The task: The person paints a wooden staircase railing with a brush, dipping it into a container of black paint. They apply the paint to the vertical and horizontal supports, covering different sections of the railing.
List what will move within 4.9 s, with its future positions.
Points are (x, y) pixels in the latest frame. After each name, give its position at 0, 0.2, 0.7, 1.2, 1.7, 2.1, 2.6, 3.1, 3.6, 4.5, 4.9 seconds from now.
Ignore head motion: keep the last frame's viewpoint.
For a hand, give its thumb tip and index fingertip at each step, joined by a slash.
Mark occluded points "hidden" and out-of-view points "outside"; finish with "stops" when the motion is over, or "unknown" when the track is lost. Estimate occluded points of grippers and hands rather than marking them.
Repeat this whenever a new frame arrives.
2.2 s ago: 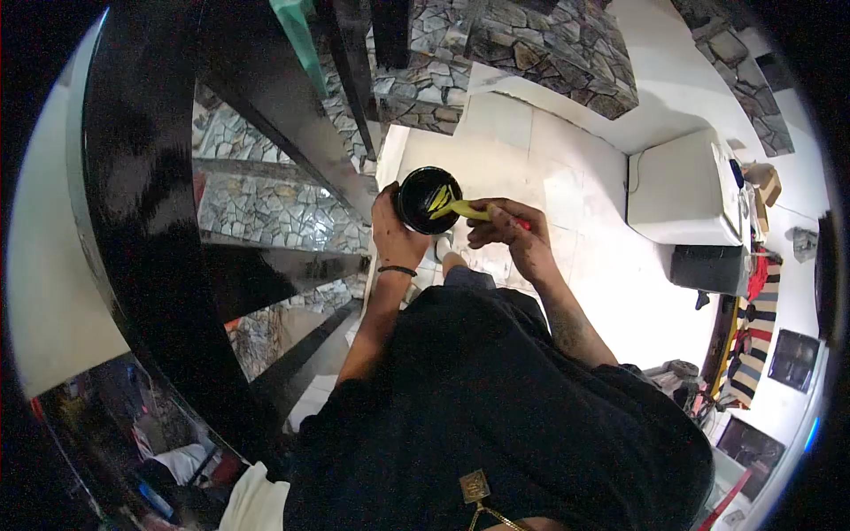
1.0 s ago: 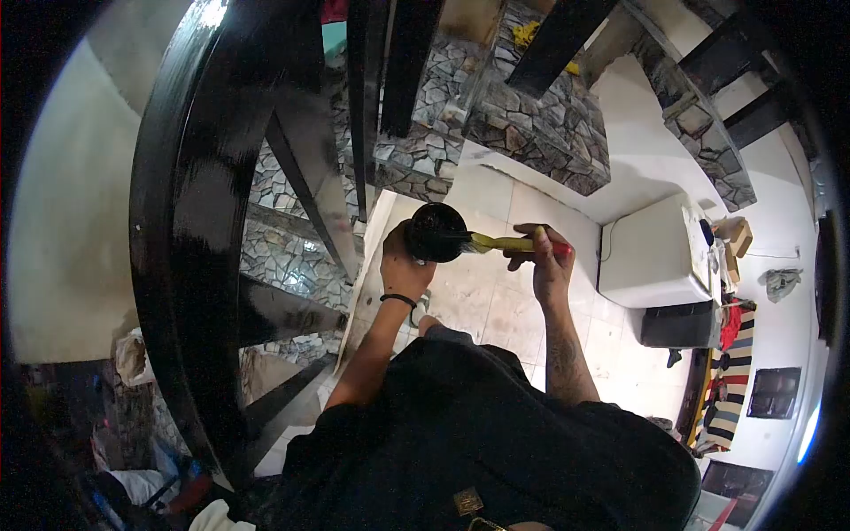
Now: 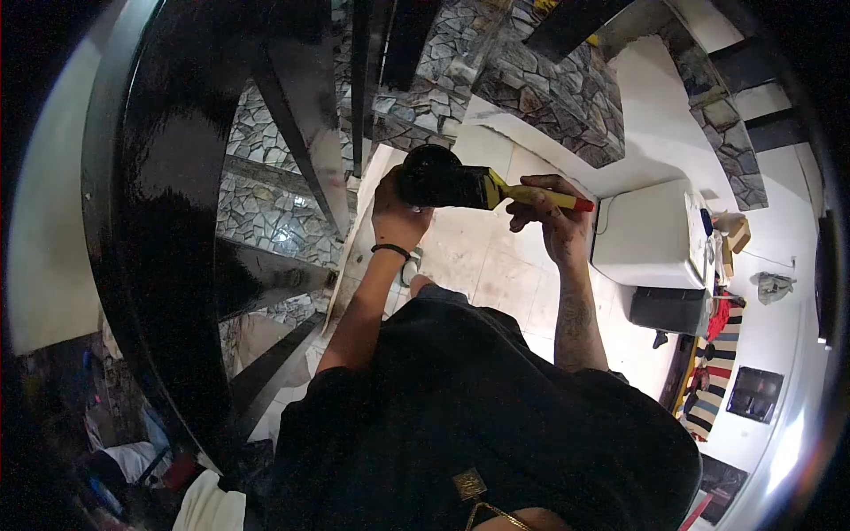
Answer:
small round can of black paint: (430, 177) (428, 177) (419, 189) (388, 267) (390, 273) (394, 272) (393, 265) (399, 258) (408, 254) (416, 252) (416, 250)
yellow paintbrush with red-tipped handle: (505, 191) (505, 187) (493, 116) (398, 69) (402, 52) outside outside outside outside outside outside
left hand: (428, 203)/(407, 170) (427, 203)/(407, 170) (426, 208)/(400, 182) (399, 278)/(372, 256) (395, 281)/(374, 262) (398, 279)/(375, 259) (401, 271)/(377, 253) (409, 267)/(376, 244) (423, 265)/(387, 242) (429, 265)/(399, 236) (432, 266)/(395, 235)
right hand: (541, 193)/(525, 180) (541, 189)/(521, 178) (515, 132)/(503, 119) (408, 83)/(400, 70) (418, 70)/(410, 55) (446, 14)/outside (442, 2)/outside (425, 5)/outside outside outside (431, 9)/outside

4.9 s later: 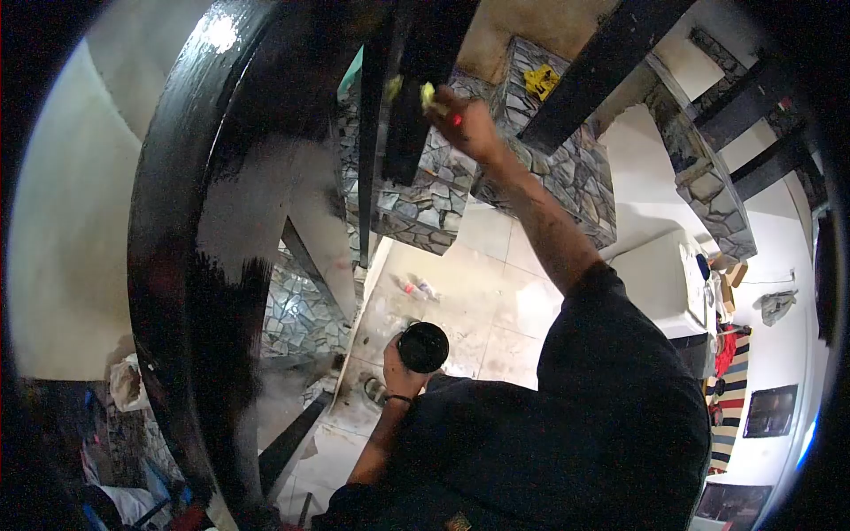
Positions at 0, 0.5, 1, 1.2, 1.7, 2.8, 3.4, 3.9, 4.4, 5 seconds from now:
small round can of black paint: (422, 348) (422, 346) (422, 345) (422, 346) (421, 346) (424, 343) (418, 338) (399, 341) (411, 314) (407, 299)
yellow paintbrush with red-tipped handle: (432, 101) (458, 94) (466, 73) (477, 69) (425, 145) (432, 74) (531, 122) (631, 159) outside hidden
left hand: (438, 362)/(402, 334) (432, 357)/(401, 333) (436, 361)/(401, 332) (436, 363)/(401, 333) (430, 355)/(402, 332) (431, 353)/(405, 330) (432, 349)/(409, 326) (423, 364)/(403, 334) (435, 332)/(422, 307) (440, 297)/(426, 275)
right hand: (431, 116)/(437, 104) (461, 108)/(463, 95) (462, 86)/(468, 74) (469, 90)/(475, 78) (421, 160)/(422, 138) (445, 96)/(444, 77) (537, 148)/(534, 126) (657, 184)/(643, 163) (667, 12)/(649, 3) outside

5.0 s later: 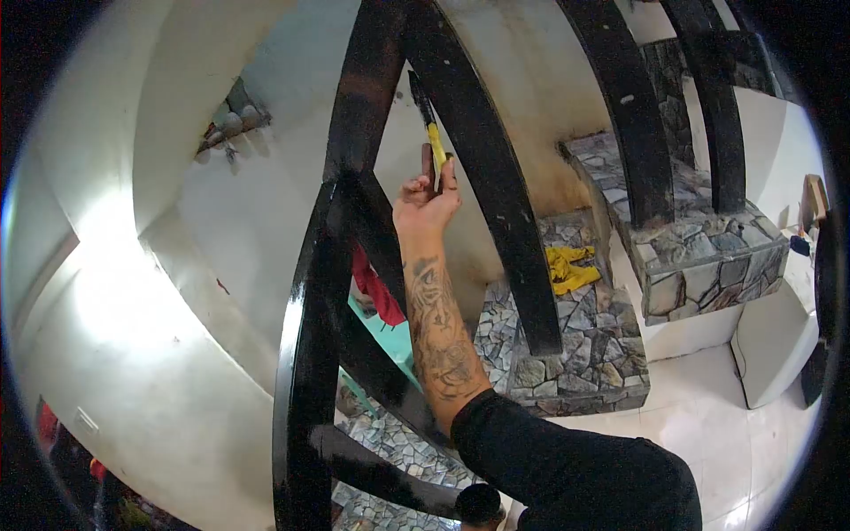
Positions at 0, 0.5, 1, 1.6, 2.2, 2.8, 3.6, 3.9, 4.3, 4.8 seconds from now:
yellow paintbrush with red-tipped handle: (436, 139) (424, 115) (416, 150) (416, 113) (415, 129) (435, 145) (411, 155) (432, 146) (421, 195) (407, 165)
left hand: (506, 498)/(493, 484) (504, 490)/(490, 477) (507, 495)/(492, 481) (505, 501)/(490, 486) (510, 507)/(494, 491) (513, 517)/(496, 500) (512, 525)/(496, 506) (512, 526)/(495, 507) stops
right hand: (454, 161)/(446, 152) (444, 137)/(434, 128) (444, 168)/(434, 159) (438, 140)/(424, 124) (444, 151)/(427, 136) (459, 171)/(445, 156) (436, 169)/(424, 162) (454, 169)/(437, 156) (444, 206)/(435, 201) (420, 163)/(417, 159)

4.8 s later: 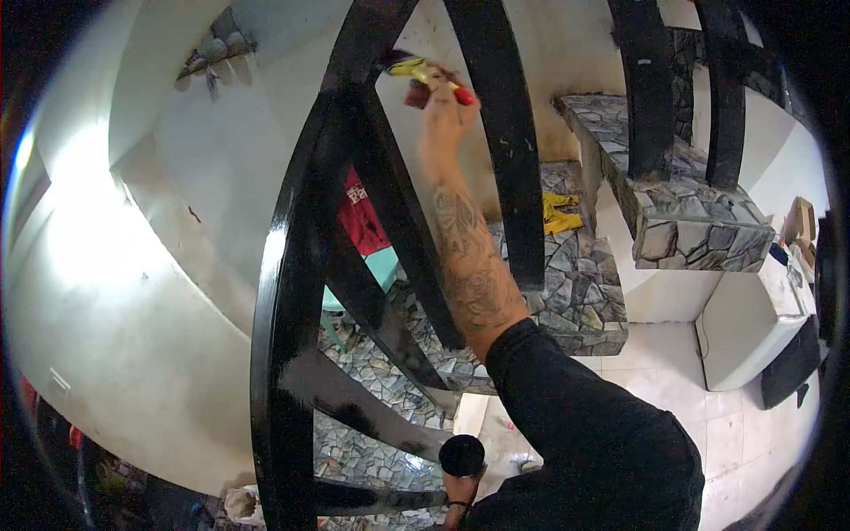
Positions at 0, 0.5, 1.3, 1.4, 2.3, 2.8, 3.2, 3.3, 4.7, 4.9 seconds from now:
small round can of black paint: (462, 455) (462, 455) (462, 453) (463, 453) (462, 454) (464, 453) (463, 452) (465, 452) (464, 437) (475, 428)
yellow paintbrush with red-tipped handle: (425, 74) (438, 75) (438, 88) (427, 102) (446, 90) (454, 69) (437, 90) (450, 62) (488, 436) (482, 428)
left hand: (487, 467)/(471, 452) (486, 466)/(466, 449) (484, 462)/(463, 451) (487, 466)/(469, 450) (488, 465)/(472, 450) (489, 464)/(472, 448) (489, 463)/(473, 448) (489, 464)/(474, 449) (474, 448)/(451, 430) (485, 439)/(456, 419)
right hand: (440, 73)/(435, 71) (454, 76)/(445, 76) (462, 93)/(453, 88) (445, 94)/(437, 92) (471, 106)/(461, 97) (480, 91)/(468, 80) (463, 104)/(452, 95) (477, 83)/(464, 73) (501, 445)/(498, 437) (494, 438)/(480, 431)

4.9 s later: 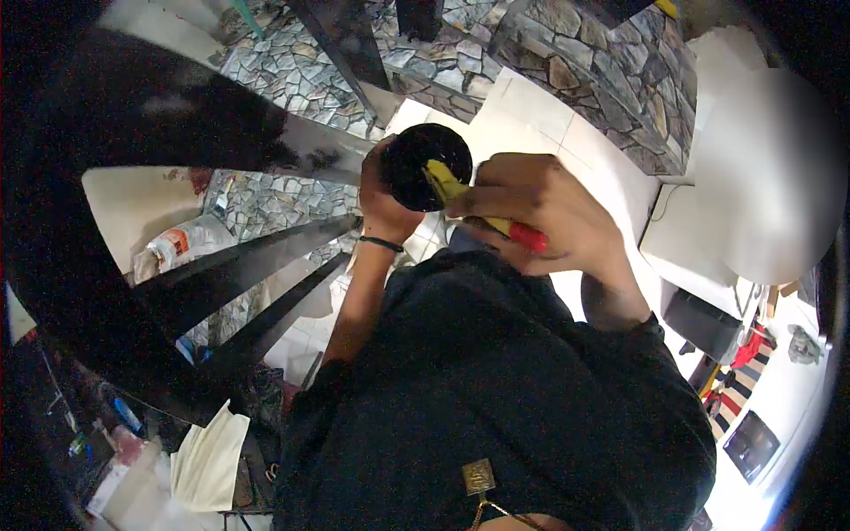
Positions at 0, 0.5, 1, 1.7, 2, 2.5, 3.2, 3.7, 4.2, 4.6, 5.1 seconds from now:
small round can of black paint: (426, 167) (427, 156) (425, 187) (422, 191) (427, 210) (405, 215) (418, 220) (436, 220) stops
yellow paintbrush with red-tipped handle: (465, 199) (481, 147) (490, 226) (462, 224) (436, 247) (423, 278) (438, 271) (450, 261) (465, 252) (467, 252) (481, 265)
left hand: (436, 188)/(401, 145) (435, 170)/(406, 132) (426, 202)/(404, 170) (425, 205)/(403, 174) (428, 226)/(411, 188) (403, 229)/(379, 193) (421, 238)/(404, 199) (431, 236)/(411, 199) (427, 241)/(399, 201) (428, 228)/(403, 197) (427, 229)/(399, 195)
right hand: (481, 228)/(460, 206) (485, 156)/(481, 138) (509, 237)/(500, 220) (475, 240)/(470, 216) (460, 285)/(440, 272) (467, 319)/(436, 310) (484, 314)/(461, 306) (466, 268)/(469, 261) (500, 258)/(496, 253) (496, 259)/(490, 245) (507, 266)/(503, 254)

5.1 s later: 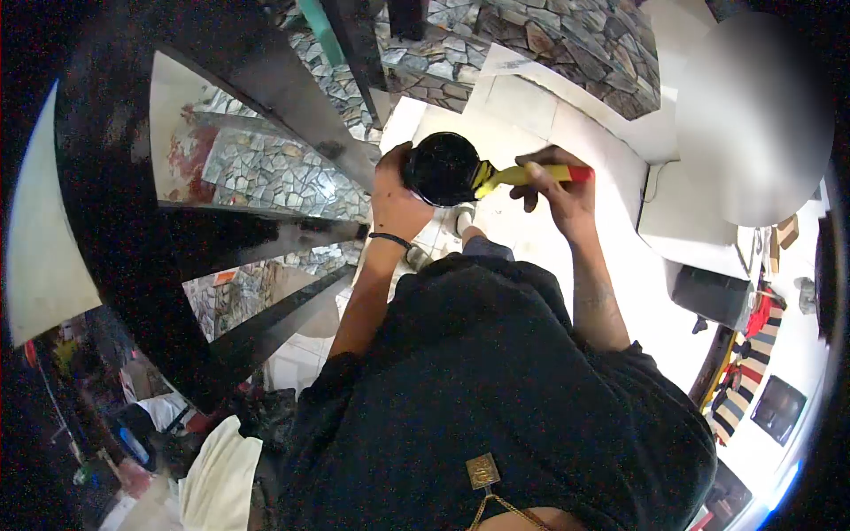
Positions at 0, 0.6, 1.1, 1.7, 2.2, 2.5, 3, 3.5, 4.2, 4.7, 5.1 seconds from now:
small round can of black paint: (442, 169) (439, 173) (421, 148) (426, 104) (404, 147) (386, 163) (401, 160) (400, 165) (403, 169) (411, 173) (406, 176)
yellow paintbrush with red-tipped handle: (501, 177) (478, 142) (521, 132) (571, 102) hidden hidden hidden hidden hidden hidden hidden
left hand: (440, 182)/(411, 149) (437, 189)/(411, 156) (434, 170)/(413, 137) (453, 139)/(432, 105) (436, 173)/(420, 148) (432, 162)/(411, 141) (431, 160)/(407, 137) (431, 173)/(405, 148) (435, 191)/(405, 170) (442, 196)/(419, 169) (432, 198)/(411, 175)
right hand: (525, 168)/(519, 167) (479, 111)/(482, 122) (575, 122)/(535, 121) (625, 104)/(595, 101) unknown

